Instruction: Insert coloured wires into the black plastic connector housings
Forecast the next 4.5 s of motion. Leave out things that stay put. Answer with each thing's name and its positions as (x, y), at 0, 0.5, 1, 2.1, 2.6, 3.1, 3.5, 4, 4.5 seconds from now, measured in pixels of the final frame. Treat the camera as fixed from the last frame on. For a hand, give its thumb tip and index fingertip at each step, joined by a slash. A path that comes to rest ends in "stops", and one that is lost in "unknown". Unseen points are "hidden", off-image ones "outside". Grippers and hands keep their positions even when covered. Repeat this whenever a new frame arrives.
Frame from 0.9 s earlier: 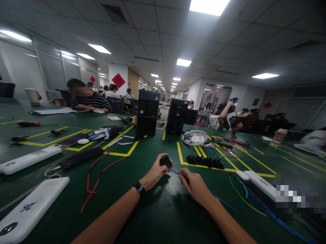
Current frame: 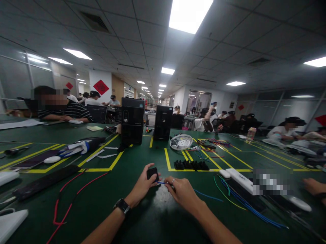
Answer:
black connector housing: (152, 174) (151, 173) (154, 177) (149, 182) (151, 178) (151, 179) (152, 179) (150, 177) (152, 179)
blue wire: (198, 192) (200, 205) (198, 201) (189, 200) (191, 196) (193, 202) (187, 204) (188, 202) (190, 204)
left hand: (156, 173)/(154, 165) (157, 171)/(149, 160) (157, 168)/(153, 162) (145, 169)/(147, 166) (148, 171)/(147, 164) unknown
right hand: (168, 185)/(164, 183) (163, 190)/(161, 186) (165, 185)/(161, 188) (156, 193)/(155, 193) (158, 190)/(157, 191) (160, 186)/(158, 194) (153, 194)/(152, 197) (157, 190)/(154, 198) (155, 194)/(152, 199)

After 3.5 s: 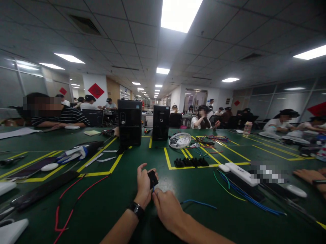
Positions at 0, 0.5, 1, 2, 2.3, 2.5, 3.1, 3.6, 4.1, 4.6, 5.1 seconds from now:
right hand: (155, 194)/(154, 197) (158, 189)/(156, 197) (156, 193)/(154, 198) (156, 192)/(154, 200) (158, 188)/(156, 199) (155, 192)/(153, 202) (154, 193)/(152, 204) (156, 190)/(155, 204) (156, 187)/(156, 201) (154, 189)/(154, 200) (156, 189)/(156, 202)

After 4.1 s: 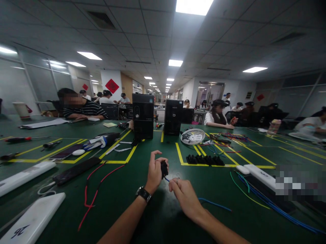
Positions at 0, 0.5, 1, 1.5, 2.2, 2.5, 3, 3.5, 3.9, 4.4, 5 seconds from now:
black connector housing: (164, 169) (165, 170) (165, 170) (164, 169) (154, 168) (152, 161) (142, 157) (141, 157) stops
blue wire: (203, 199) (202, 198) (204, 201) (203, 206) (207, 201) (206, 194) (213, 200) (129, 194) (125, 193) stops
black connector housing: (191, 159) (191, 159) (191, 159) (191, 159) (191, 159) (191, 159) (191, 159) (191, 159) (191, 159) (189, 163) (165, 167)
yellow-green wire: (243, 193) (243, 193) (243, 193) (243, 193) (243, 193) (243, 193) (243, 193) (243, 193) (235, 194) (224, 195) (206, 197)
left hand: (163, 160)/(161, 154) (162, 162)/(159, 157) (164, 160)/(160, 155) (161, 160)/(159, 156) (149, 155)/(150, 155) (152, 149)/(153, 153) (145, 163)/(148, 154) (148, 140)/(149, 136) (186, 161)/(183, 153) (195, 171)/(190, 160) (164, 164)/(163, 159)
right hand: (171, 181)/(170, 194) (168, 182)/(167, 193) (170, 183)/(170, 195) (168, 184)/(168, 196) (174, 177)/(173, 188) (172, 182)/(172, 191) (173, 177)/(169, 183) (130, 159)/(132, 160) (227, 173)/(227, 172) (240, 172)/(241, 174) (183, 177)/(179, 171)

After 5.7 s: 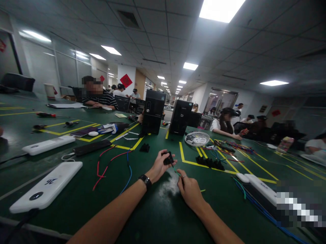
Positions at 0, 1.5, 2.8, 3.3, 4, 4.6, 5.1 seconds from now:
black connector housing: (168, 159) (169, 163) (171, 158) (168, 166) (158, 153) (153, 149) (153, 150)
yellow-green wire: (202, 190) (198, 181) (195, 183) (198, 187) (172, 158) (157, 142) (119, 151)
left hand: (169, 153)/(167, 151) (168, 154)/(172, 155) (166, 149)/(166, 146) (167, 156)/(169, 157) (147, 166)/(149, 161) (114, 164)/(116, 161) (114, 154)/(111, 156)
right hand: (180, 178)/(176, 170) (177, 171)/(176, 180) (174, 175)/(172, 182) (173, 174)/(176, 165) (159, 155)/(161, 149) (156, 144)/(155, 147) (127, 144)/(130, 143)

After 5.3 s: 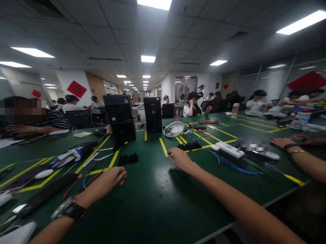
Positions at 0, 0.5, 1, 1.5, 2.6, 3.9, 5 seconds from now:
black connector housing: (182, 147) (182, 147) (177, 154) (153, 160) (146, 156) stops
blue wire: hidden hidden (243, 170) (184, 165) (157, 171) stops
left hand: (125, 173)/(127, 175) (186, 150)/(181, 147) (183, 158)/(176, 150) (155, 159)/(149, 151) (140, 150)/(140, 149) stops
right hand: (171, 155)/(169, 155) (225, 164)/(225, 163) (228, 150)/(228, 152) (175, 146)/(178, 152) (158, 175)/(164, 183) (159, 175)/(164, 184) (160, 173)/(165, 183)

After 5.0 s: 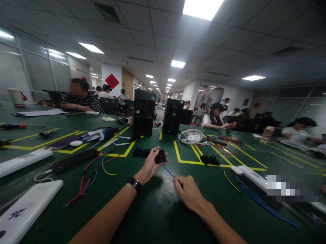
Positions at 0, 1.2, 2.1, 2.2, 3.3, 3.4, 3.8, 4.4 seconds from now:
black connector housing: (160, 157) (164, 160) (167, 162) (167, 161) (164, 169) (165, 170) (169, 172) (167, 170)
blue wire: (173, 176) (174, 182) (204, 192) (204, 192) (178, 197) (178, 198) (189, 206) (188, 209)
left hand: (159, 150)/(160, 148) (169, 161)/(164, 151) (172, 162)/(167, 153) (172, 163)/(167, 153) (166, 159)/(167, 160) (166, 160)/(168, 160) (169, 159)/(172, 160) (166, 159)/(168, 159)
right hand: (174, 179)/(177, 191) (172, 183)/(172, 184) (173, 180)/(171, 184) (172, 181)/(171, 184) (180, 178)/(176, 180) (182, 178)/(178, 178) (256, 189)/(254, 185) (249, 187)/(253, 189)

